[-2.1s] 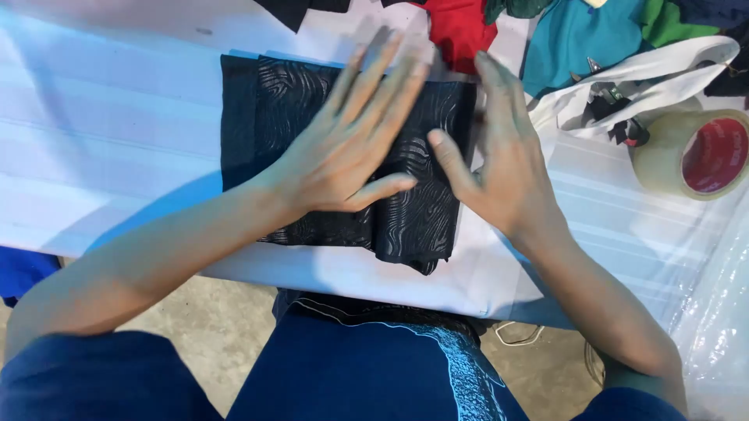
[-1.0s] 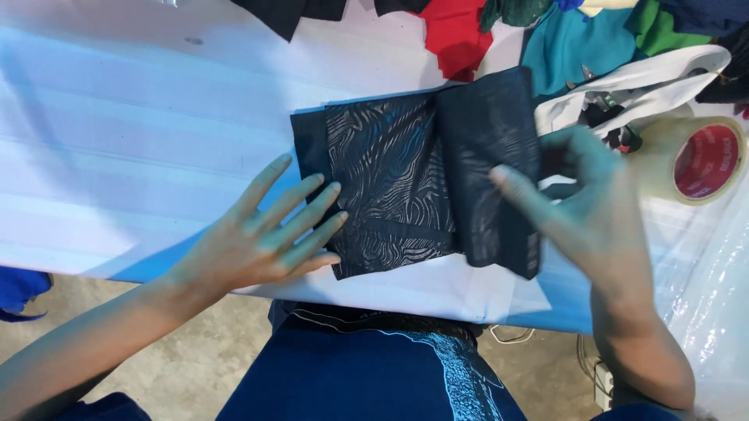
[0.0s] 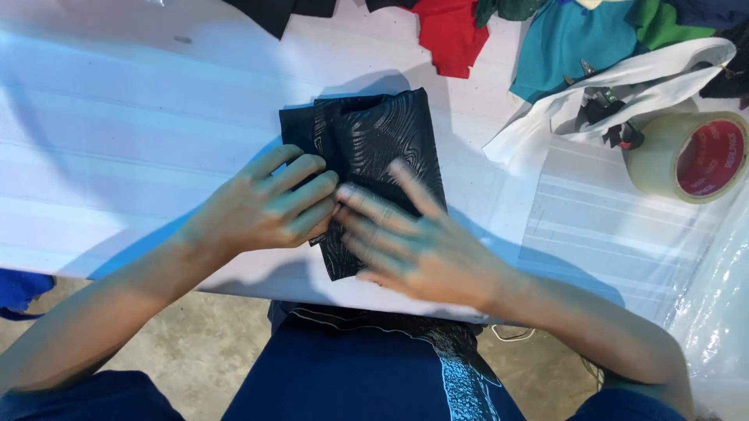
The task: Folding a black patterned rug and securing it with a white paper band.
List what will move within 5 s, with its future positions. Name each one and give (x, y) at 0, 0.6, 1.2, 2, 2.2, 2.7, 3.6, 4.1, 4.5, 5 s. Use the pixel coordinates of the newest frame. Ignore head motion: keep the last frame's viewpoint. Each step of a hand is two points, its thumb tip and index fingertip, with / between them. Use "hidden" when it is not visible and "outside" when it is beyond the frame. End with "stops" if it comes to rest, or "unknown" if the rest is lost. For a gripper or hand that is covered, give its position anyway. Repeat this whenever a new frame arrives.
black patterned fabric: (372, 178) (426, 177) (397, 179) (364, 175) (375, 175) (371, 175) (352, 167) (354, 165) (357, 166) (361, 170)
left hand: (338, 205)/(327, 199) (339, 141)/(313, 99) (261, 122)/(249, 93) (224, 96)/(199, 67) (204, 87)/(177, 57) (202, 84)/(181, 45) (132, 70)/(105, 29) (129, 70)/(109, 28) (132, 74)/(117, 40) (237, 97)/(231, 50)
right hand: (355, 274)/(342, 242) (476, 176)/(568, 117) (562, 201)/(585, 157) (505, 220)/(518, 206) (584, 225)/(604, 206) (499, 206)/(533, 198) (563, 178)/(663, 155) (601, 191)/(591, 164) unknown

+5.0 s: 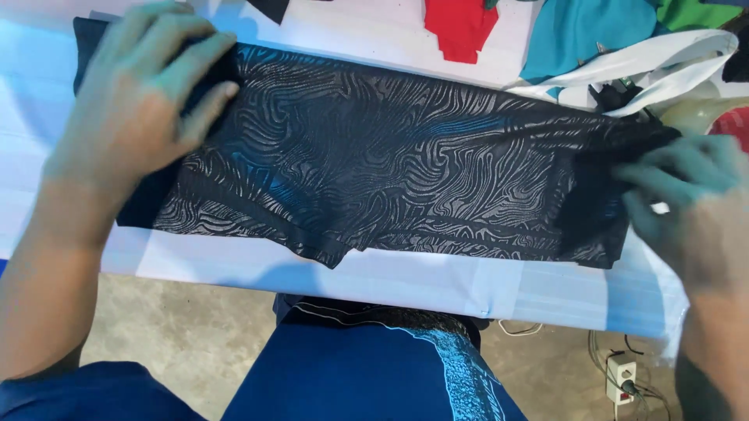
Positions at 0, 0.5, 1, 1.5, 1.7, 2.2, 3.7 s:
black patterned fabric: (363, 158) (362, 159) (370, 157) (374, 153) stops
left hand: (233, 83)/(226, 33) (217, 66)/(206, 38) (259, 76)/(250, 51) (308, 236)/(302, 183) (301, 245)/(305, 205) (293, 238)/(297, 223) (286, 251)/(300, 207)
right hand: (637, 174)/(616, 170) (633, 165)/(645, 166) (490, 133)/(506, 102) (456, 227)/(465, 186) (461, 222)/(465, 206) (454, 221)/(461, 195) (415, 233)/(427, 215)

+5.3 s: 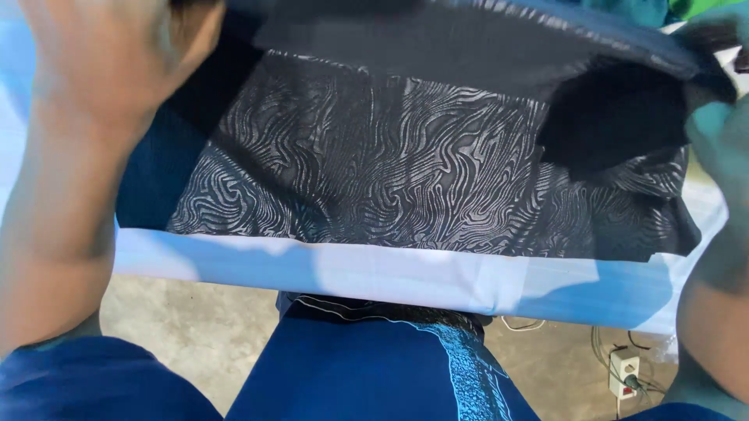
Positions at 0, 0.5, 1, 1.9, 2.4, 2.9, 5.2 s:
black patterned fabric: (398, 123) (398, 125) (398, 131) (398, 131) (395, 146) (391, 136) (403, 141)

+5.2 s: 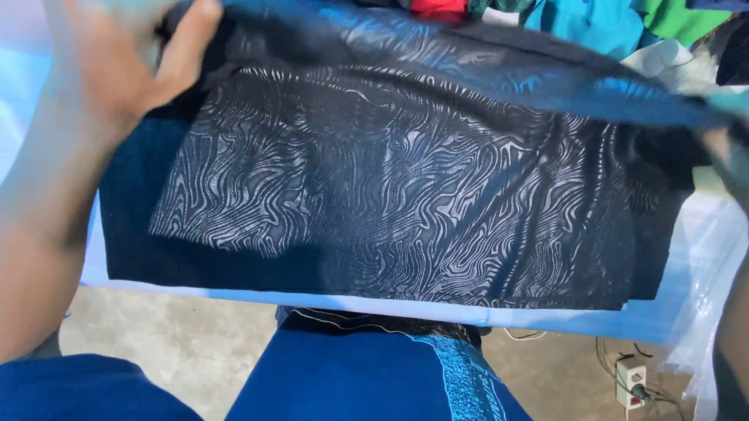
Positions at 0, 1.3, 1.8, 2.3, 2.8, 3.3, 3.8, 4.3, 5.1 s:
black patterned fabric: (392, 158) (385, 181) (386, 170) (382, 168) (383, 167) (382, 166) (383, 163) (383, 164) (381, 171)
left hand: (213, 4)/(176, 22) (152, 40)/(136, 33) (166, 29)/(137, 25) (127, 66)/(123, 31) (53, 29)/(69, 47) (63, 41)/(88, 41) (78, 30)/(73, 66) (76, 54)/(80, 35) (80, 56)/(95, 50)
right hand: (697, 119)/(695, 102) (655, 135)/(653, 119) (650, 128)/(669, 113) (560, 166)/(580, 143) (501, 169)/(519, 152) (398, 150)/(400, 126) (389, 167)/(403, 154) (354, 166)/(364, 151) (342, 199)/(355, 193)

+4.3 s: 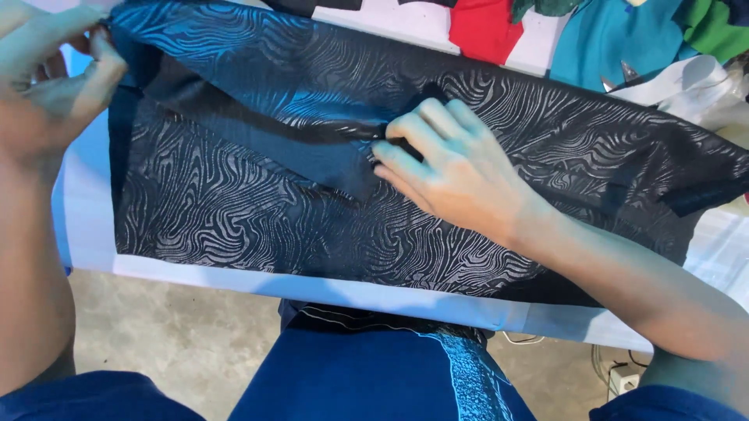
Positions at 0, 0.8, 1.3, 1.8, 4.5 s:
left hand: (97, 38)/(103, 19) (100, 40)/(116, 35) (172, 111)/(147, 66) (186, 103)/(163, 22) unknown
right hand: (373, 165)/(385, 150) (361, 198)/(374, 192) (362, 170)/(374, 166) (395, 92)/(401, 84) (388, 123)/(384, 87)

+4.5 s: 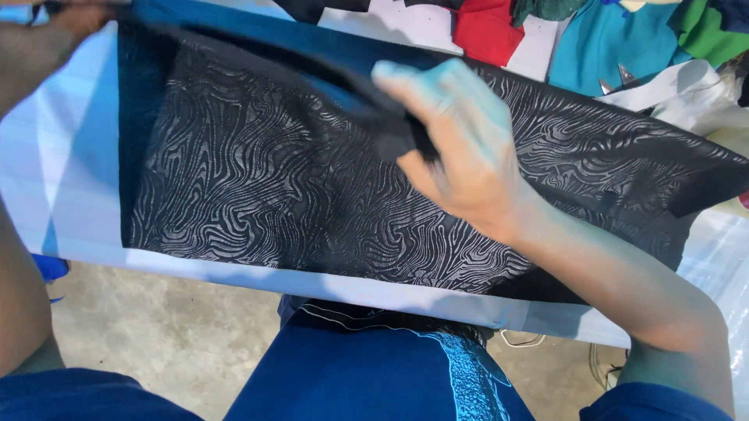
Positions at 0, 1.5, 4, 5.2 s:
black patterned fabric: (404, 166) (397, 173) (387, 140) (399, 112)
right hand: (388, 121)/(385, 84) (562, 149)/(581, 112) (704, 130)/(720, 121) (617, 231)/(645, 207)

